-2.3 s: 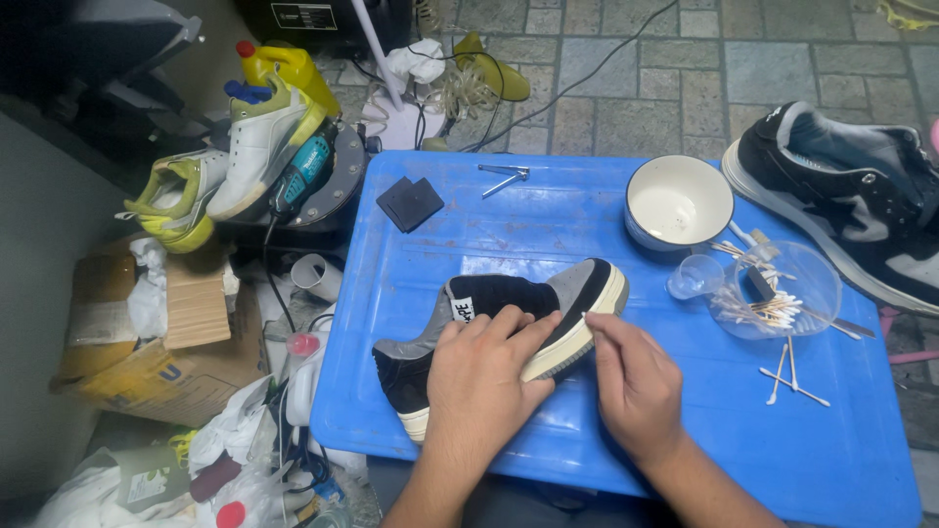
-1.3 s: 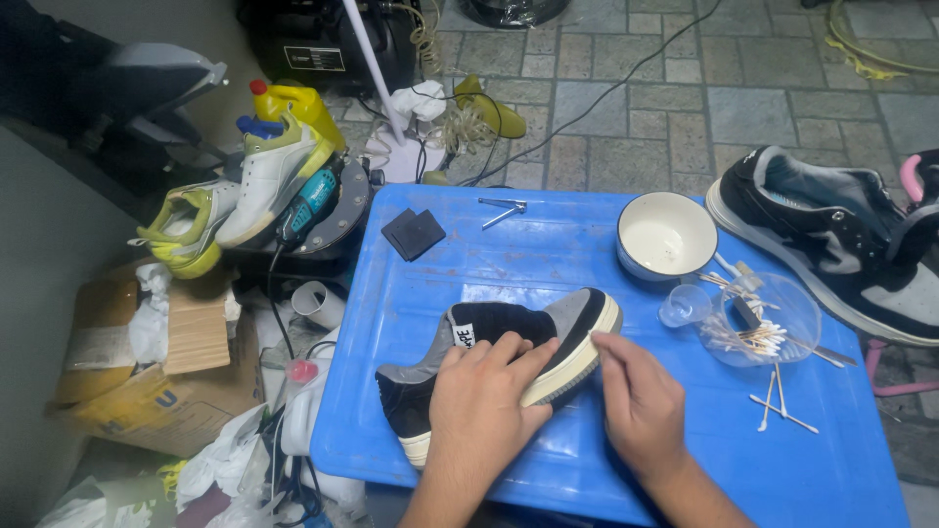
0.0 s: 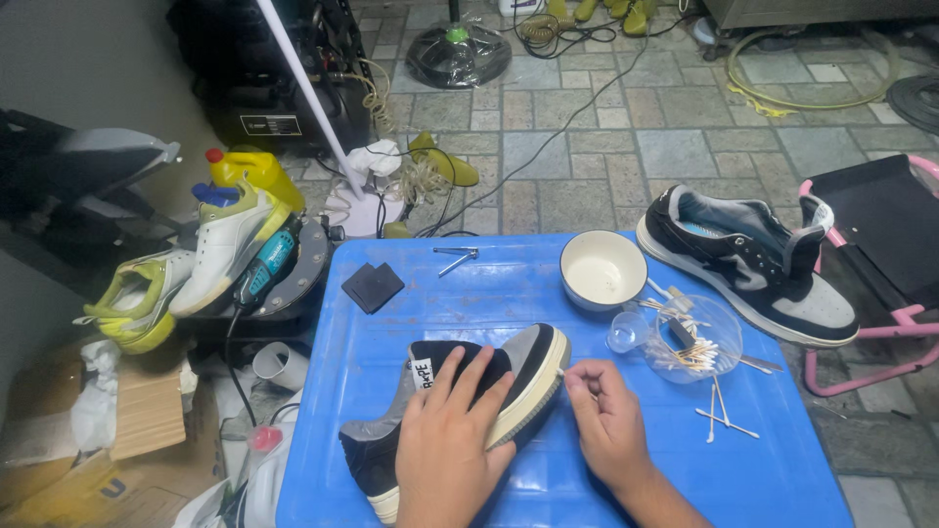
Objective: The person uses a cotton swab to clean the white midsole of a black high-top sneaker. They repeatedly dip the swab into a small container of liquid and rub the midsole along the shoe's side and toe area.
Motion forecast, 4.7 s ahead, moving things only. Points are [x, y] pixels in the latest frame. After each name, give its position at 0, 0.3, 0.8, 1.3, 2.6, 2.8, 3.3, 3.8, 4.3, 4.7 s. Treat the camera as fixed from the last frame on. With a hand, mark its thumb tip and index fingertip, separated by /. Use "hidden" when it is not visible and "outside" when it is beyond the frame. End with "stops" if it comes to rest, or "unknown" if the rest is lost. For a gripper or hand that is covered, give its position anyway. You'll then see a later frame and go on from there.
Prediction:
single cotton swab: [565, 374] [556, 374] [548, 374] [537, 391] hidden hidden hidden hidden hidden hidden
left hand: [508, 445]/[508, 370] [506, 444]/[514, 354] [504, 439]/[511, 358] [506, 441]/[515, 354] stops
right hand: [573, 382]/[570, 373] [565, 382]/[559, 367] [561, 379]/[557, 365] [556, 395]/[547, 383] [678, 353]/[674, 342] [679, 338]/[665, 323] [678, 319]/[672, 292] [671, 330]/[669, 328] [672, 351]/[679, 334] [664, 343]/[669, 332]

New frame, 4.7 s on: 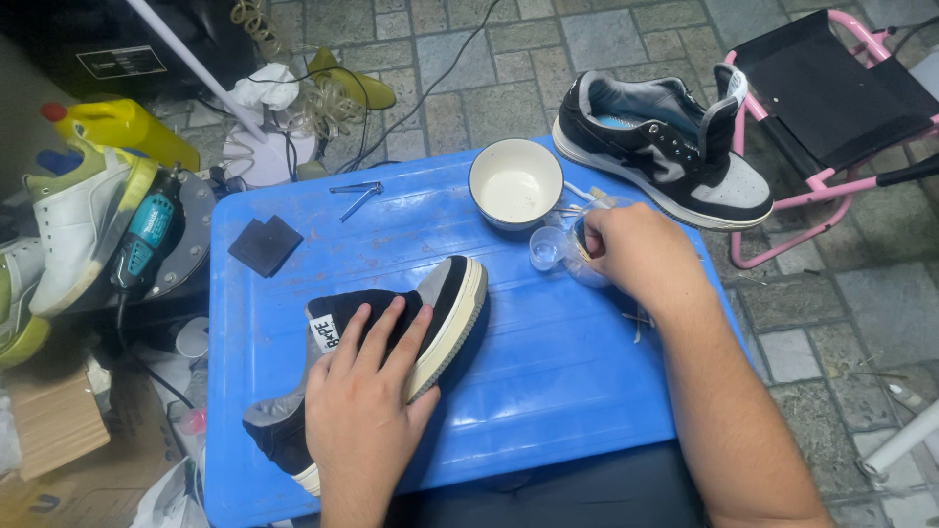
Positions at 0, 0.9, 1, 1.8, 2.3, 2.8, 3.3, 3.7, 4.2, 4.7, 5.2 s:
bunch of cotton swabs: hidden [597, 244] [599, 242] [601, 310] [575, 304] [562, 304] stops
single cotton swab: hidden hidden hidden hidden hidden [572, 321] [558, 241] [549, 240] [549, 238] [550, 234] [555, 241]
right hand: [596, 264]/[600, 251] [610, 258]/[595, 232] [611, 256]/[598, 231] [621, 323]/[597, 298] [587, 314]/[584, 296] [562, 317]/[557, 303] [558, 256]/[562, 242] [548, 257]/[551, 241] [555, 248]/[557, 231] [555, 240]/[568, 234] [556, 253]/[560, 239]

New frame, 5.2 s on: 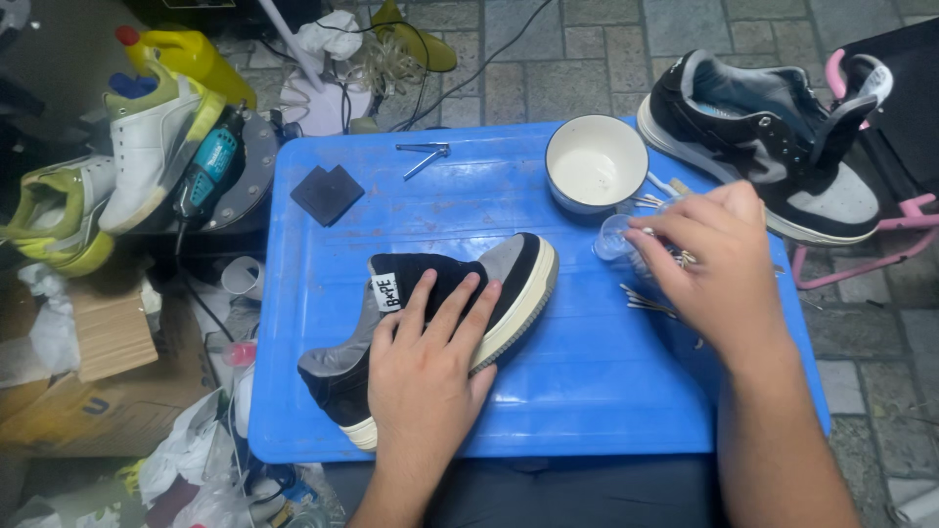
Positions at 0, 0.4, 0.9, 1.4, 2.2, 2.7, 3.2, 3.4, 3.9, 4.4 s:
single cotton swab: [634, 230] [588, 314] [572, 317] [572, 298] [535, 325] [536, 324] [548, 308] [553, 308] [542, 307] [540, 300]
left hand: [490, 366]/[495, 279] [497, 367]/[500, 279] [503, 362]/[495, 280] [509, 356]/[513, 300] [511, 359]/[508, 291] stops
right hand: [633, 243]/[640, 229] [603, 326]/[607, 314] [583, 323]/[589, 308] [575, 313]/[573, 300] [548, 329]/[548, 314] [547, 327]/[548, 311] [558, 317]/[555, 304] [564, 321]/[560, 299] [550, 319]/[543, 299] [549, 322]/[540, 303]

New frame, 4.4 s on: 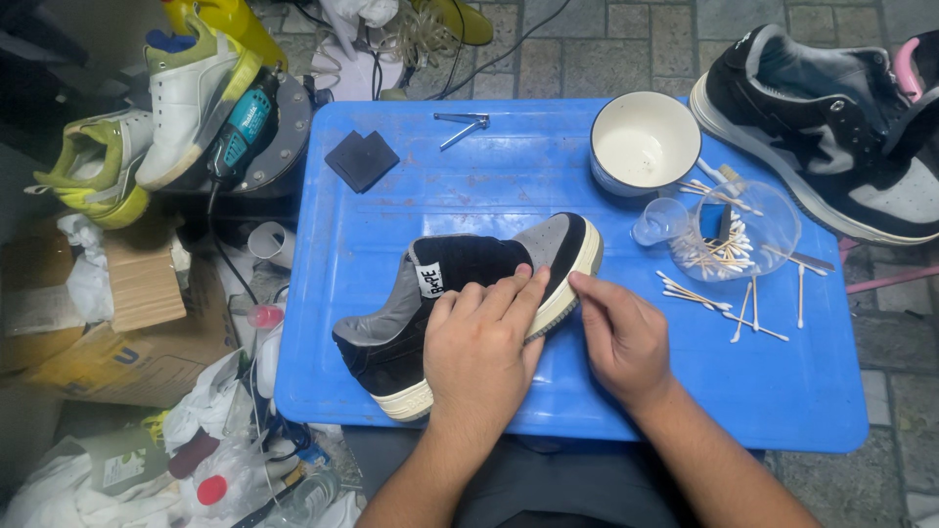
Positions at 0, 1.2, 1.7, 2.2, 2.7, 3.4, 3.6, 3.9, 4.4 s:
single cotton swab: [575, 282] [570, 289] [567, 289] [560, 304] [564, 300] [565, 301] [554, 314] [555, 315] [594, 280]
right hand: [582, 305]/[575, 284] [577, 304]/[571, 284] [576, 308]/[570, 288] [571, 315]/[565, 294] [575, 312]/[570, 292] [578, 314]/[571, 294] [572, 320]/[565, 299] [569, 321]/[564, 299] [606, 286]/[601, 271]

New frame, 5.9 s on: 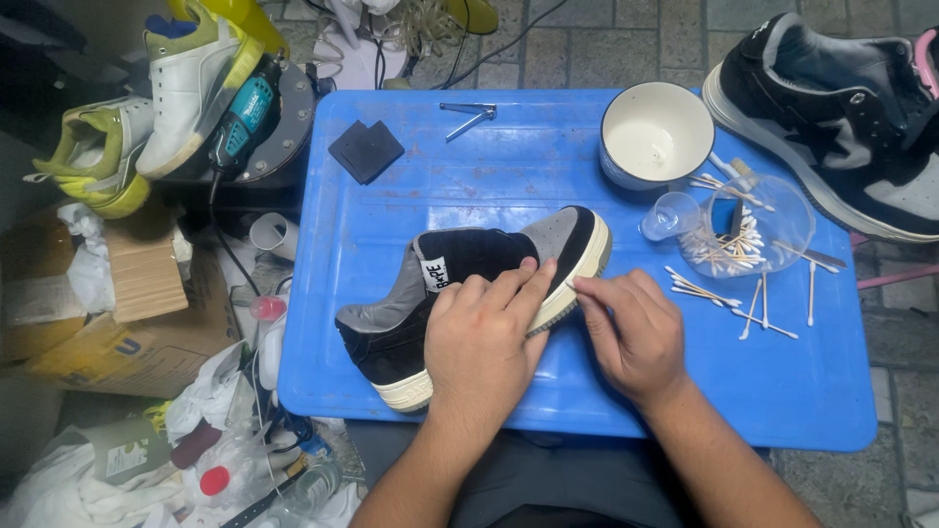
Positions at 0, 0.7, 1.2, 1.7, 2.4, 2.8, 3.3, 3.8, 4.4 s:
black and grey BAPE sneaker: [471, 301] [472, 300] [470, 302] [469, 302] [468, 299] [466, 287] [466, 244] stops
single cotton swab: [577, 289] [580, 279] [562, 292] [571, 289] [558, 293] [594, 282] [612, 275] [579, 225] [564, 236]
left hand: [547, 327]/[551, 259] [547, 326]/[549, 260] [543, 326]/[550, 259] [545, 327]/[550, 261] [541, 327]/[548, 258] [523, 326]/[546, 258] [519, 278]/[534, 217] [520, 274]/[526, 185] [530, 274]/[532, 194]
right hand: [584, 294]/[583, 281] [586, 290]/[581, 273] [574, 302]/[569, 282] [580, 298]/[575, 278] [574, 301]/[568, 284] [604, 294]/[597, 276] [615, 290]/[618, 268] [591, 238]/[582, 218] [577, 246]/[575, 230]

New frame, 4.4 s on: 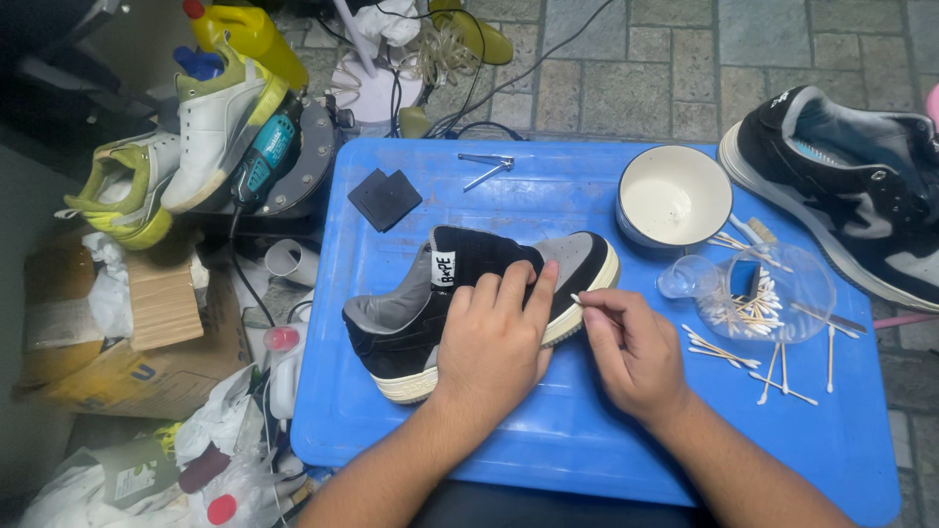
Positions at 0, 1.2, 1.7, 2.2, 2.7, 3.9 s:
single cotton swab: [580, 301] [564, 306] [566, 298] [560, 300] [560, 294] [572, 283]
left hand: [545, 340]/[549, 263] [536, 326]/[540, 262] [538, 323]/[540, 260] stops
right hand: [593, 312]/[591, 295] [578, 307]/[578, 292] [581, 301]/[581, 285] [575, 304]/[573, 288] [571, 301]/[569, 287] [577, 296]/[575, 279]

